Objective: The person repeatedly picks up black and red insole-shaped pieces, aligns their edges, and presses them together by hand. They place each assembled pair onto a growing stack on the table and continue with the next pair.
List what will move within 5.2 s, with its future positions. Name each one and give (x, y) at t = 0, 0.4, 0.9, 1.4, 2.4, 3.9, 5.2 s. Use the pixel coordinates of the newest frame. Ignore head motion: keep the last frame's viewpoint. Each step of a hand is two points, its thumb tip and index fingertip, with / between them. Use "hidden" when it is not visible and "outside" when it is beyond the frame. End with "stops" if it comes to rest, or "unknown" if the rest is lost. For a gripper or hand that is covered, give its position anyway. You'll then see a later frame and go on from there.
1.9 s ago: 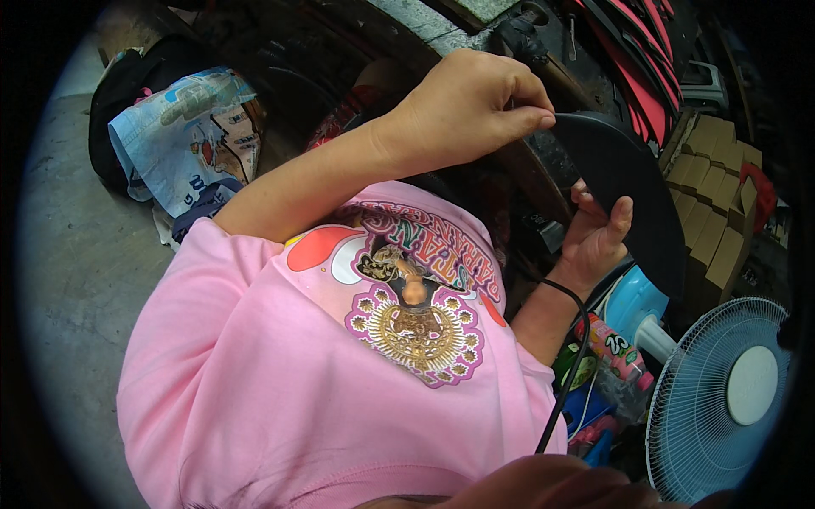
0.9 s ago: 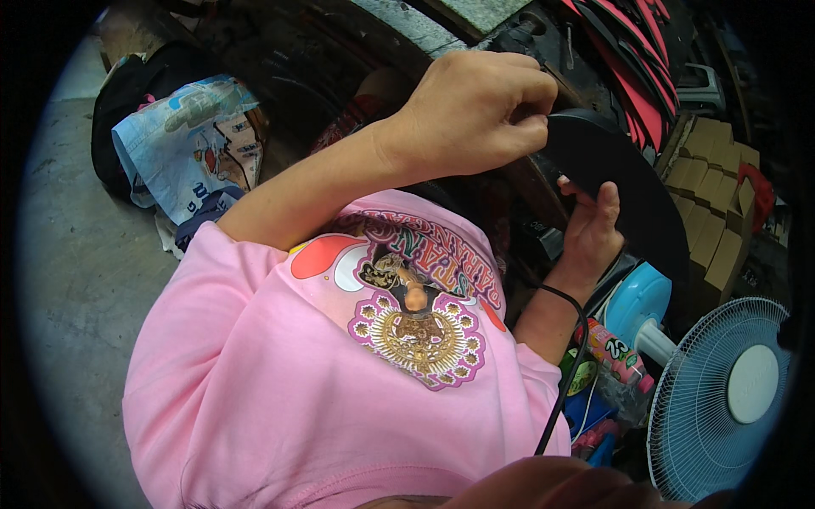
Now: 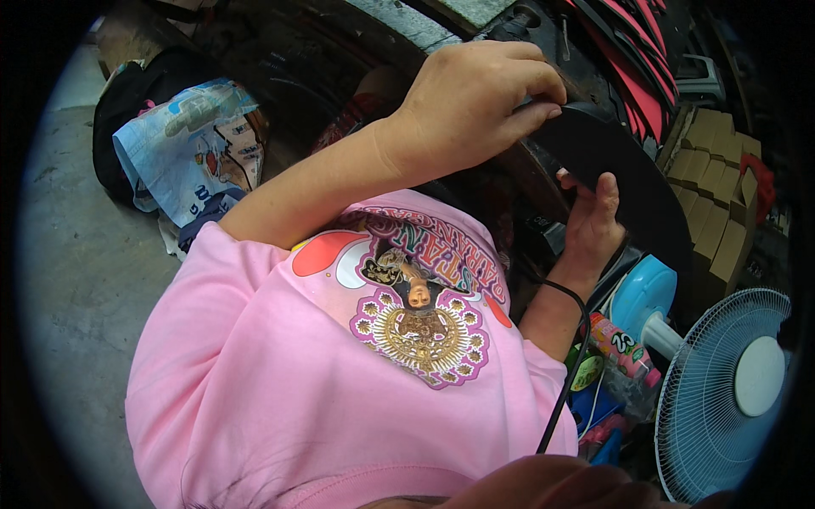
black and red insole-shaped piece: (619, 172) (618, 174) (612, 173) (606, 165) (574, 149) (555, 155) (579, 173)
left hand: (547, 108)/(551, 94) (544, 114)/(547, 99) (549, 119)/(550, 105) (570, 122)/(561, 113) (568, 125)/(571, 113) (577, 107)/(572, 110) (575, 131)/(580, 120)
right hand: (612, 173)/(603, 147) (602, 172)/(603, 148) (600, 173)/(597, 151) (609, 197)/(597, 161) (591, 139)/(599, 122) (601, 142)/(609, 138) unknown

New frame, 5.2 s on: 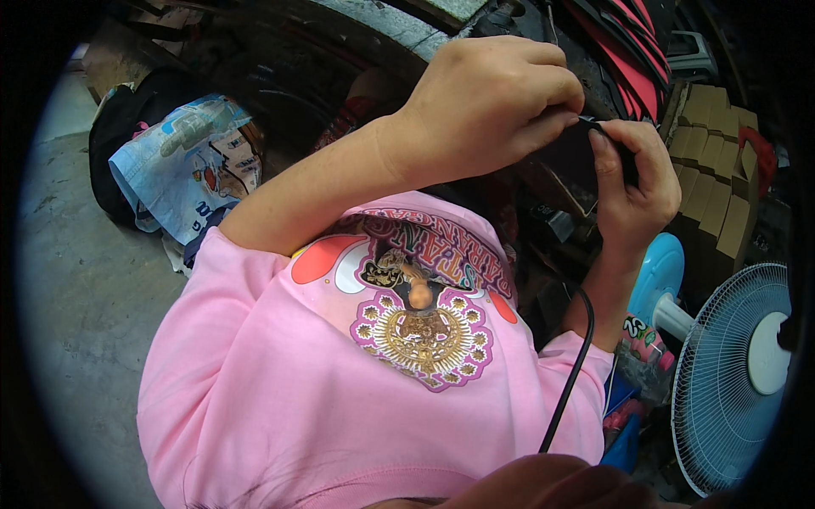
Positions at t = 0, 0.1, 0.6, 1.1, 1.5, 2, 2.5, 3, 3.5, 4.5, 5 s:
black and red insole-shaped piece: (570, 155) (570, 158) (561, 161) (564, 145) (562, 146) (558, 161) (590, 97) (395, 56) (379, 62) (402, 52) (413, 13)
hammer with wooden handle: hidden hidden hidden hidden hidden hidden hidden (550, 65) (530, 1) (634, 26) (571, 76)
left hand: (563, 113)/(566, 101) (564, 116)/(571, 103) (570, 136)/(571, 109) (563, 110)/(564, 101) (569, 105)/(562, 93) (565, 84)/(559, 86) (560, 61)/(567, 35) (420, 2)/outside (411, 4)/outside outside outside

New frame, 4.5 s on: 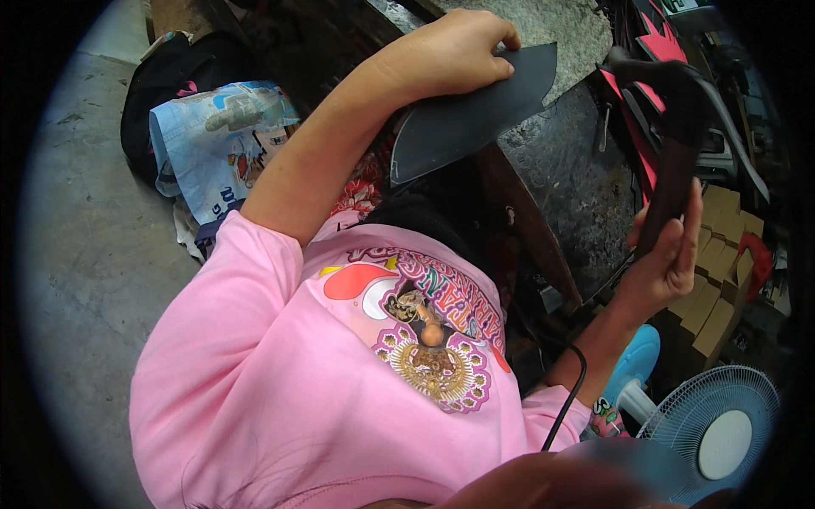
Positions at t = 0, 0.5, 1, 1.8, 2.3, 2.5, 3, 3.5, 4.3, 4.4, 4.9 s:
black and red insole-shaped piece: (471, 117) (496, 88) (735, 147) (695, 109) stops
black and red insole-shaped piece: hidden hidden hidden (666, 52) (651, 36) (649, 37) (653, 39) (710, 65) hidden (698, 81) (684, 123)
hammer with wooden handle: (678, 159) (607, 181) (609, 189) stops
left hand: (505, 67)/(510, 47) (504, 42)/(514, 4) (592, 102)/(612, 39) (559, 108)/(573, 92) (556, 106)/(571, 93) (557, 105)/(572, 92) (556, 106)/(571, 92) (556, 106)/(573, 91) (562, 108)/(578, 88) (561, 107)/(576, 89) (563, 88)/(565, 38)
right hand: (661, 211)/(679, 181) (609, 216)/(625, 189) (707, 186)/(723, 169) (670, 74)/(674, 42) (686, 62)/(692, 39) (661, 64)/(676, 33) (646, 53)/(668, 20) (723, 61)/(726, 51) unknown

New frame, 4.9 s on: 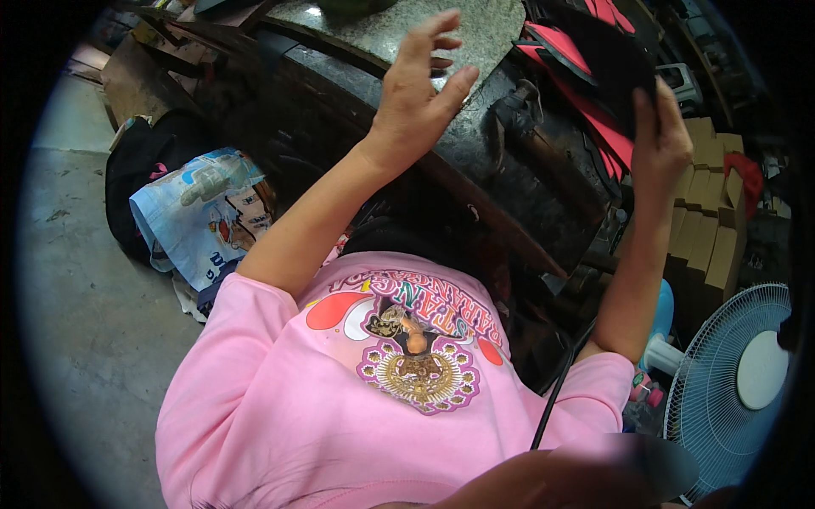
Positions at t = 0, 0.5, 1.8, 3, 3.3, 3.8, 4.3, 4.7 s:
black and red insole-shaped piece: (611, 64) (544, 162) (536, 178) (532, 188) (532, 190) (529, 192) (519, 205) (520, 206)
left hand: (478, 77)/(465, 29) (477, 122)/(482, 115) (471, 154)/(464, 147) (484, 159)/(485, 141) (487, 160)/(486, 144) (488, 162)/(490, 148) (486, 170)/(487, 158) (492, 173)/(492, 159)
right hand: (628, 93)/(631, 71) (565, 166)/(570, 151) (567, 195)/(573, 172) (560, 200)/(566, 180) (558, 201)/(565, 181) (557, 192)/(562, 181) (546, 197)/(553, 184) (544, 196)/(552, 183)

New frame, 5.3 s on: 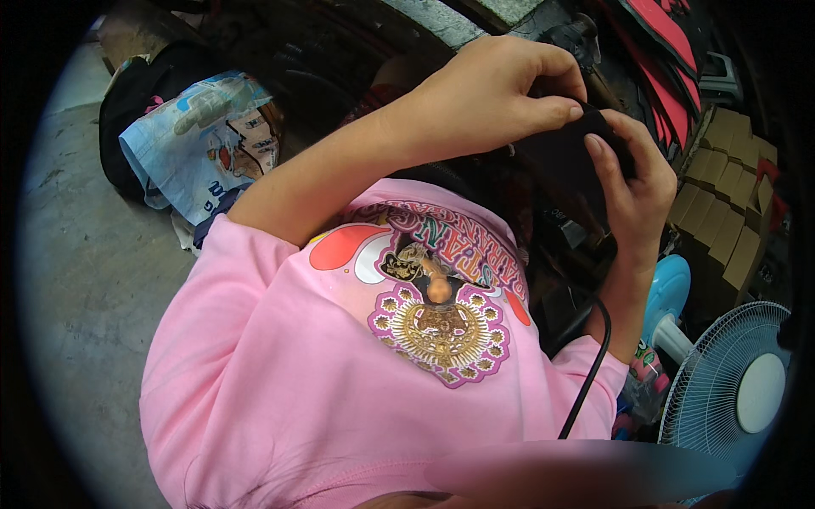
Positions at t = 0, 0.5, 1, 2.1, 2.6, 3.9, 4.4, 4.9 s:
black and red insole-shaped piece: (564, 153) (560, 155) (569, 157) (569, 162) (570, 175) (561, 171) (555, 87) (413, 57)
hammer with wooden handle: (600, 90) (600, 90) (600, 90) (600, 90) (600, 90) (600, 90) (647, 61) (686, 40)
left hand: (571, 119)/(564, 104) (575, 103)/(571, 109) (559, 114)/(565, 99) (561, 119)/(570, 108) (573, 139)/(578, 114) (574, 62)/(567, 79) (555, 70)/(560, 34) outside
right hand: (587, 134)/(599, 115) (589, 134)/(601, 133) (596, 136)/(611, 134) (602, 139)/(610, 129) (599, 144)/(609, 137) (583, 115)/(600, 136) (616, 85)/(622, 75) (668, 54)/(664, 23)

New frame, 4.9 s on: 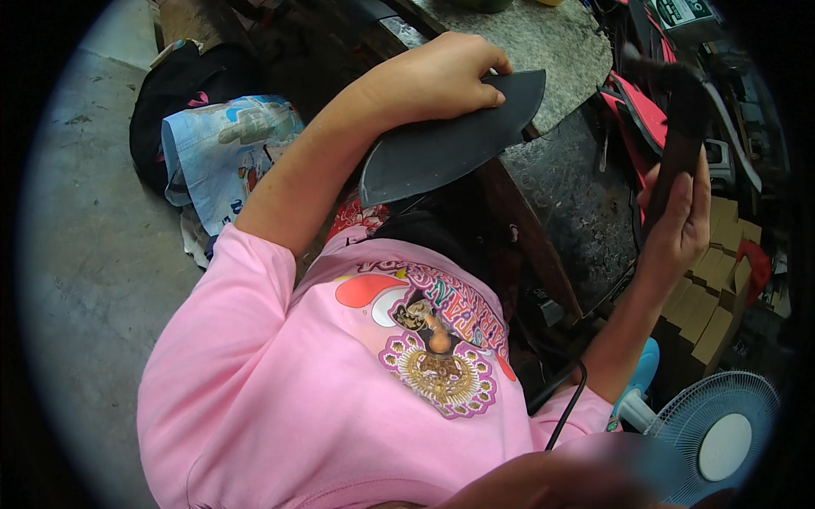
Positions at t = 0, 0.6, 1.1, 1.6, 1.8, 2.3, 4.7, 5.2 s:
black and red insole-shaped piece: (452, 140) (468, 130) (479, 123) (482, 125) (571, 152) (641, 109) stops
hammer with wooden handle: (679, 153) (603, 143) (636, 156) (598, 209) (594, 208) (586, 204) stops
left hand: (499, 97)/(508, 67) (515, 78)/(517, 55) (511, 79)/(509, 60) (514, 69)/(518, 42) (583, 132)/(585, 60) (566, 99)/(581, 70) unknown
right hand: (660, 166)/(664, 137) (607, 159)/(616, 131) (640, 179)/(654, 142) (594, 220)/(609, 186) (603, 205)/(617, 173) (669, 155)/(680, 132) unknown

